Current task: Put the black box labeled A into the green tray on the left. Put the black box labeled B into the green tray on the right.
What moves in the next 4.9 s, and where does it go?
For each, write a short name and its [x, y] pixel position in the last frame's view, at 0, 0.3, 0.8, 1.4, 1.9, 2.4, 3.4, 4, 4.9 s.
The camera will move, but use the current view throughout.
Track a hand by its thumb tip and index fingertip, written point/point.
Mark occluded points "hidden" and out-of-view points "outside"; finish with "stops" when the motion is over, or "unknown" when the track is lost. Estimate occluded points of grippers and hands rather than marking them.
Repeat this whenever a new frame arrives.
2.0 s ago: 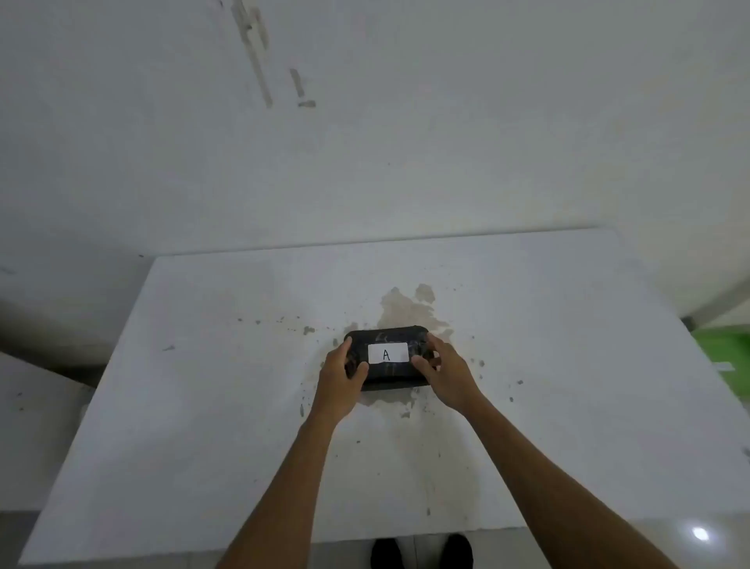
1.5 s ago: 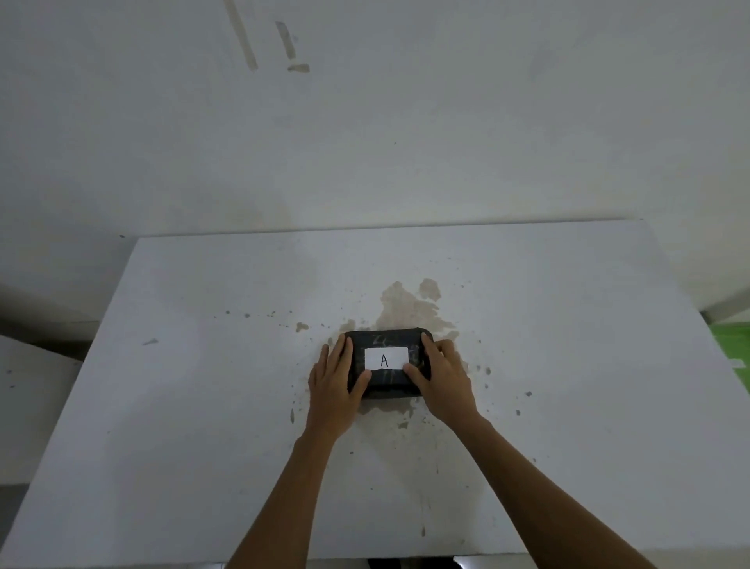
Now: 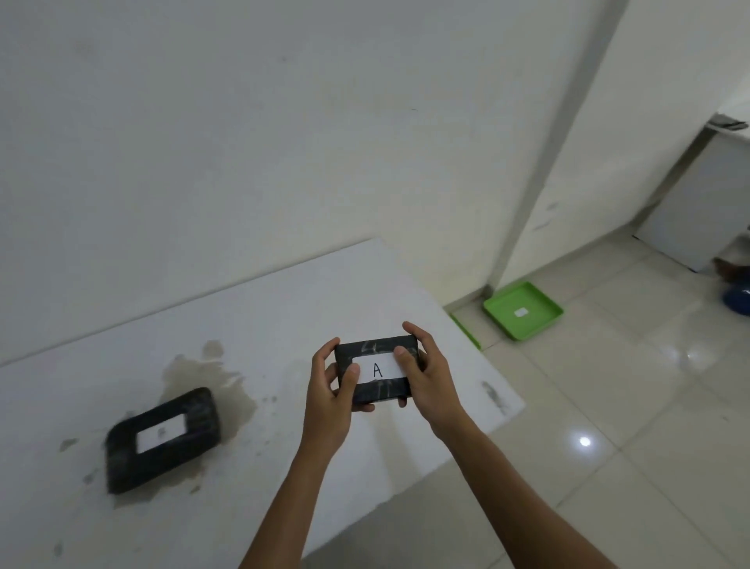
small black box labeled A: [377, 368] [487, 337] [519, 258] [503, 243] [454, 306] [439, 341] stops
left hand: [356, 364]/[341, 340] [466, 333]/[449, 312] [505, 254]/[484, 244] [493, 242]/[477, 237] [444, 317]/[433, 313] [431, 348]/[424, 345] [451, 319]/[443, 318] [469, 263]/[451, 259] [275, 493]/[254, 474]
right hand: [396, 351]/[401, 327] [498, 321]/[496, 301] [523, 247]/[519, 233] [508, 243]/[501, 233] [462, 305]/[458, 296] [447, 341]/[444, 333] [465, 310]/[458, 306] [491, 249]/[471, 241] [344, 403]/[326, 383]

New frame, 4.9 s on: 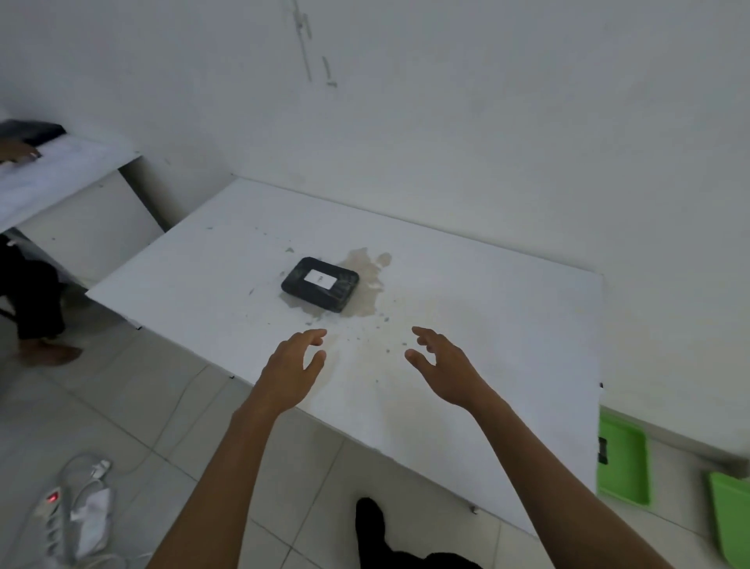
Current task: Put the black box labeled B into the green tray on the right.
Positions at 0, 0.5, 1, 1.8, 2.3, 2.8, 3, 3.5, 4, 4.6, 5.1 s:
large black box labeled B: [320, 283] [320, 283] [321, 283] [325, 267] [346, 270] [475, 383] [571, 447] outside outside outside outside
left hand: [322, 352]/[324, 333] [280, 291]/[286, 280] [297, 273]/[301, 255] [303, 252]/[307, 237] [323, 250]/[333, 226] [441, 351]/[454, 316] [527, 408]/[538, 366] outside outside outside outside
right hand: [408, 351]/[414, 330] [348, 303]/[362, 293] [340, 288]/[365, 283] [350, 267]/[363, 261] [381, 275]/[397, 265] [535, 412]/[559, 392] [652, 488]/[678, 465] outside outside outside outside

